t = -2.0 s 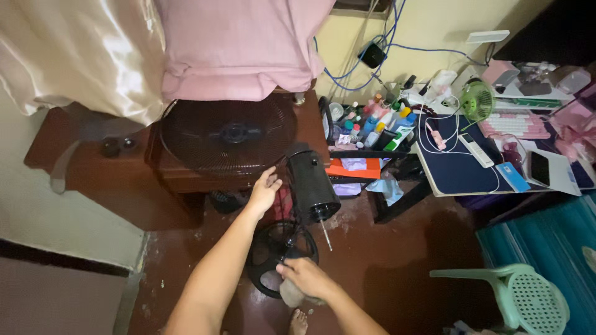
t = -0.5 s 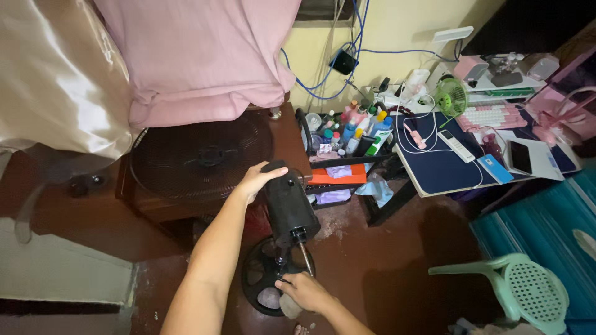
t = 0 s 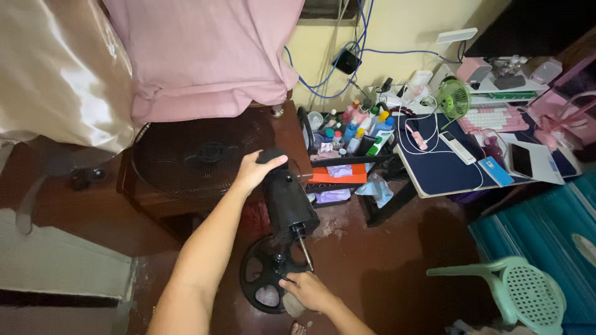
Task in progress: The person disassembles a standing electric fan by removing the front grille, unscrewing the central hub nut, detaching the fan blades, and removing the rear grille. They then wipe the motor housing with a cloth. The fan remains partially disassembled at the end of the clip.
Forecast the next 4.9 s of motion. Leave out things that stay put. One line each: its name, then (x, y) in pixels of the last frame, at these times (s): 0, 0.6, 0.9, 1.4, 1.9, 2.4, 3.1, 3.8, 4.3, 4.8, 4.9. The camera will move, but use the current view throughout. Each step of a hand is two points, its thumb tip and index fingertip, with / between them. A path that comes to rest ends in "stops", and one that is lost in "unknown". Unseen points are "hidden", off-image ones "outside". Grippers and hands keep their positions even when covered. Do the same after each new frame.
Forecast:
black power adapter with cord: (270, 155) (245, 191) (223, 224) (230, 273) (245, 283) (247, 289) (236, 279) (225, 274) (221, 274) stops
beige and pink cloth: (293, 304) (294, 305) (295, 301) (298, 307) (307, 285) (270, 254) (256, 236) (267, 220) (266, 215) stops
left hand: (283, 159)/(278, 157) (238, 177)/(239, 188) (214, 214)/(219, 217) (214, 261)/(222, 266) (226, 274)/(240, 273) (242, 289)/(239, 280) (234, 286)/(226, 267) (221, 282)/(217, 263) (217, 280)/(214, 262) stops
right hand: (281, 282)/(292, 287) (281, 285)/(291, 291) (283, 284)/(290, 285) (287, 291)/(295, 285) (302, 274)/(302, 270) (280, 248)/(276, 240) (269, 224)/(259, 221) (286, 212)/(275, 208) (284, 211)/(275, 203) (276, 210)/(276, 210) (279, 210)/(277, 208)

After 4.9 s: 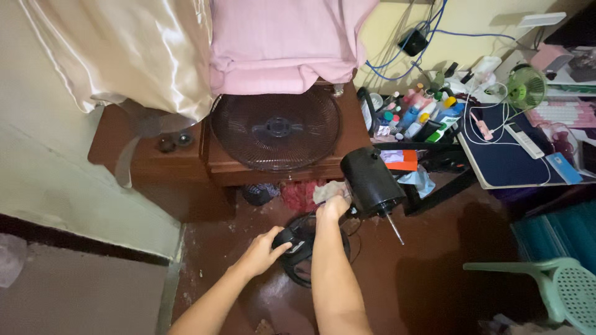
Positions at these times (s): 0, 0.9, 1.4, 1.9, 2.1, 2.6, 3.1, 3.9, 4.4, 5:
black power adapter with cord: (288, 241) (288, 247) (286, 241) (286, 242) (292, 244) (291, 241) (289, 239) (301, 242) (300, 235) (307, 232)
beige and pink cloth: (330, 193) (333, 203) (303, 218) (303, 221) (314, 212) (325, 210) (309, 221) (318, 225) (318, 228) (326, 210)
left hand: (289, 245)/(284, 231) (291, 253)/(287, 237) (288, 248)/(284, 233) (291, 247)/(287, 233) (294, 250)/(289, 233) (291, 243)/(286, 230) (294, 245)/(289, 232) (301, 246)/(300, 236) (303, 241)/(303, 231) (301, 229)/(302, 224)
right hand: (339, 188)/(338, 186) (346, 192)/(336, 198) (314, 209)/(308, 208) (300, 219)/(306, 216) (321, 201)/(322, 199) (331, 201)/(333, 199) (302, 223)/(306, 227) (315, 226)/(312, 226) (310, 234)/(315, 232) (325, 211)/(325, 211)

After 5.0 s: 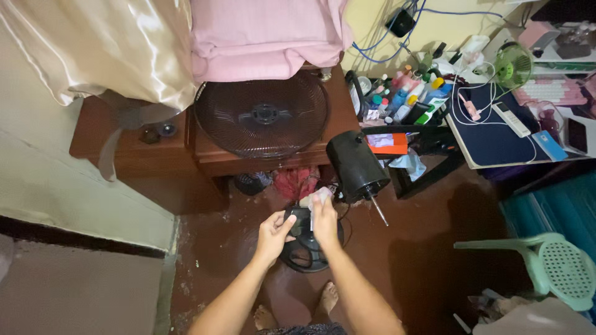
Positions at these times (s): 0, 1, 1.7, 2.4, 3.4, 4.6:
black power adapter with cord: (299, 221) (294, 210) (289, 213) (303, 199) (294, 207) (283, 200)
beige and pink cloth: (318, 198) (306, 199) (305, 205) (298, 219) (313, 209) (303, 182)
left hand: (293, 217)/(294, 213) (286, 205)/(290, 207) (285, 202)/(290, 203) (283, 201)/(289, 204) (280, 202)/(282, 194) (299, 204)/(275, 177)
right hand: (316, 199)/(316, 199) (309, 216)/(309, 207) (304, 224)/(304, 214) (302, 240)/(296, 227) (313, 209)/(311, 200) (293, 201)/(296, 183)

